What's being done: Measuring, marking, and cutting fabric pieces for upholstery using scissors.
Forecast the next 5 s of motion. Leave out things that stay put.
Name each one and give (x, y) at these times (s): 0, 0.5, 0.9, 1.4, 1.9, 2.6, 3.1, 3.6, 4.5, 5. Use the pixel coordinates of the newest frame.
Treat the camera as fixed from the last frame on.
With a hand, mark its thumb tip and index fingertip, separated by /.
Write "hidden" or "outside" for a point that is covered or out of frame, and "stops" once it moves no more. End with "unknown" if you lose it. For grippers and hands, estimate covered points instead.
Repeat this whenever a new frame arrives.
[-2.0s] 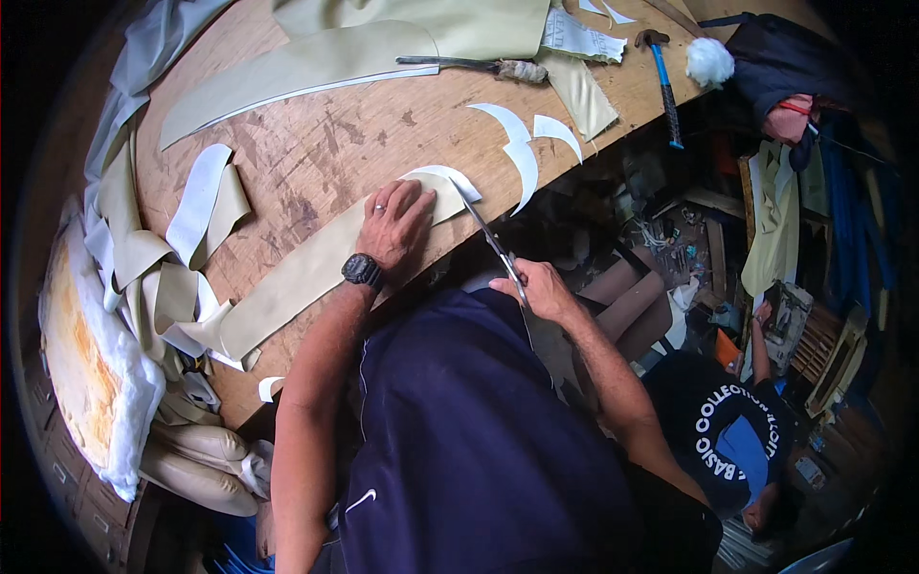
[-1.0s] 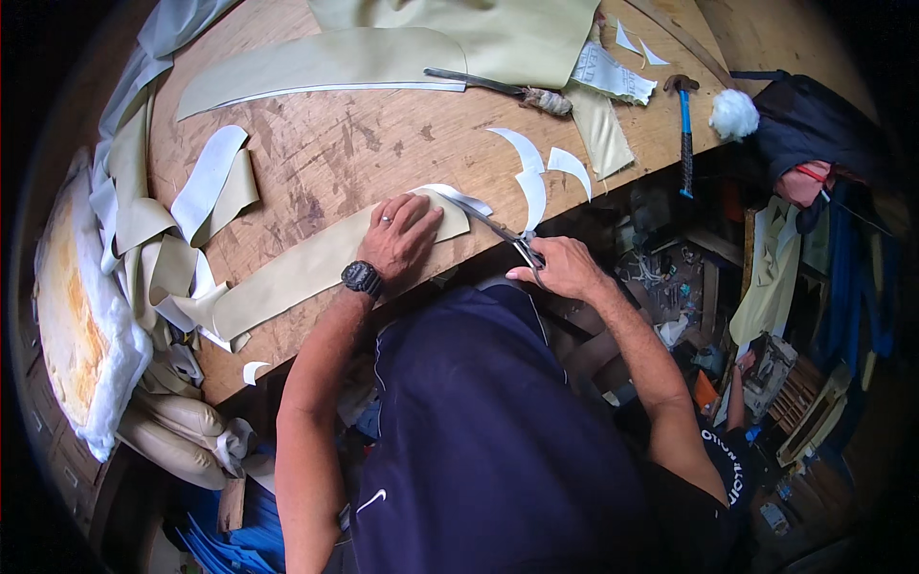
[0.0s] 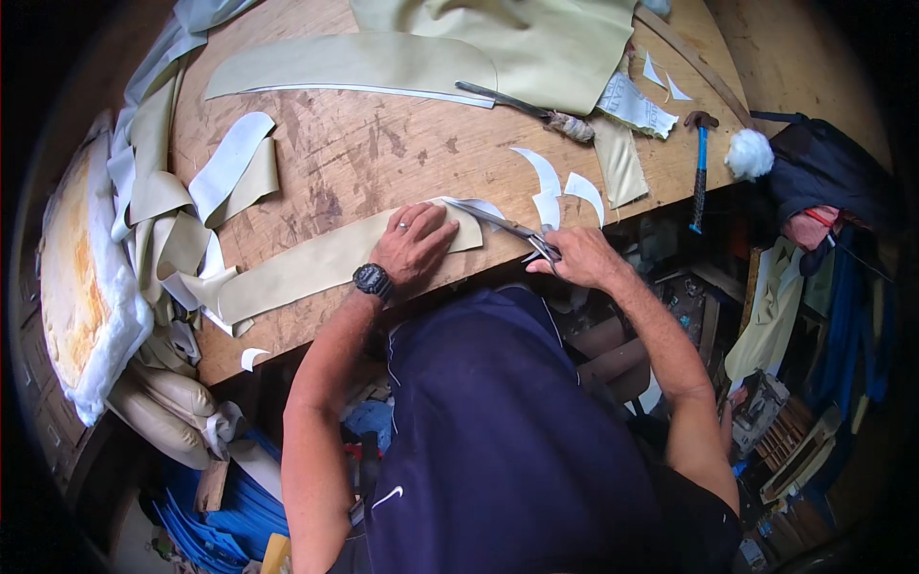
large metal scissors: (518, 230) (513, 213) (539, 156) (540, 179) (540, 179) (540, 179) (540, 179) (540, 179) (540, 179) (556, 166)
beige fabric strip with white backing: (316, 265) (307, 263) (318, 258) (364, 220) (265, 207) (294, 247) (303, 196) (340, 217) (295, 285) (301, 270)
long curved beige fabric strip: (352, 65) (352, 65) (352, 65) (352, 65) (352, 65) (352, 65) (352, 65) (352, 65) (274, 175) hidden
left hand: (440, 245)/(455, 224) (436, 241)/(449, 220) (453, 209)/(451, 193) (251, 245)/(233, 237) (234, 245)/(204, 246) (295, 333)/(303, 311) (260, 170)/(226, 151) (356, 230)/(318, 175) (290, 313)/(292, 244) (308, 286)/(312, 259)
right hand: (530, 272)/(560, 253) (533, 247)/(555, 228) (563, 206)/(571, 167) (662, 191)/(660, 174) (463, 238)/(467, 224) (352, 206)/(353, 195) (409, 184)/(419, 173) (348, 184)/(348, 192) (293, 289)/(288, 278) (494, 138)/(505, 129)

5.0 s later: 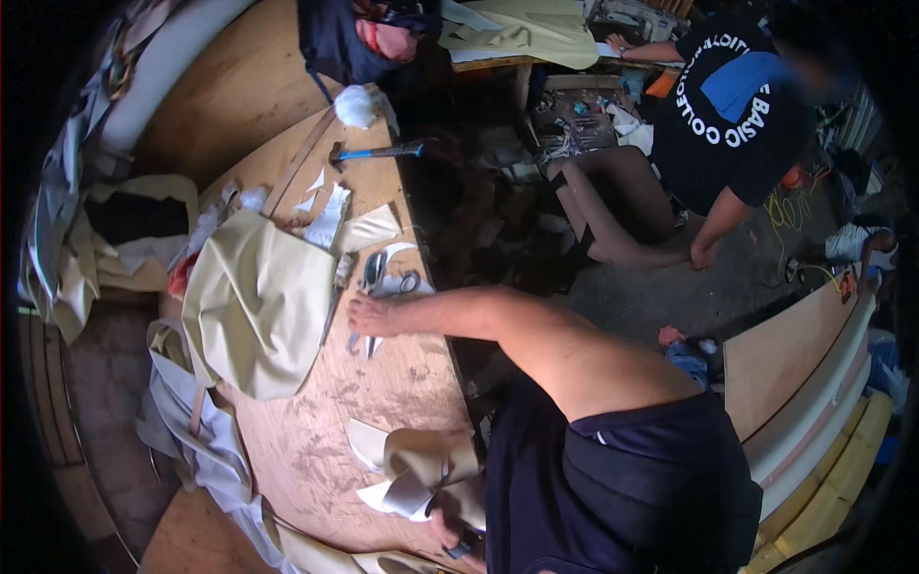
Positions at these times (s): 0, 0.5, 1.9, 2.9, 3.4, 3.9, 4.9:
large metal scissors: (369, 287) (474, 225) hidden hidden (611, 73) (616, 135) (597, 112)
beige fabric strip with white backing: (424, 481) (399, 339) (473, 27) (484, 43) (490, 37) (485, 47) (490, 46)
left hand: (435, 479)/(420, 471) (403, 365)/(396, 360) (454, 10)/(450, 10) (502, 49)/(490, 41) (513, 41)/(502, 37) (509, 49)/(499, 50) (500, 42)/(492, 34)
right hand: (362, 327)/(355, 319) (485, 260)/(486, 261) (583, 111)/(585, 117) (617, 51)/(606, 40) (620, 65)/(622, 58) (614, 121)/(619, 126) (595, 105)/(601, 108)

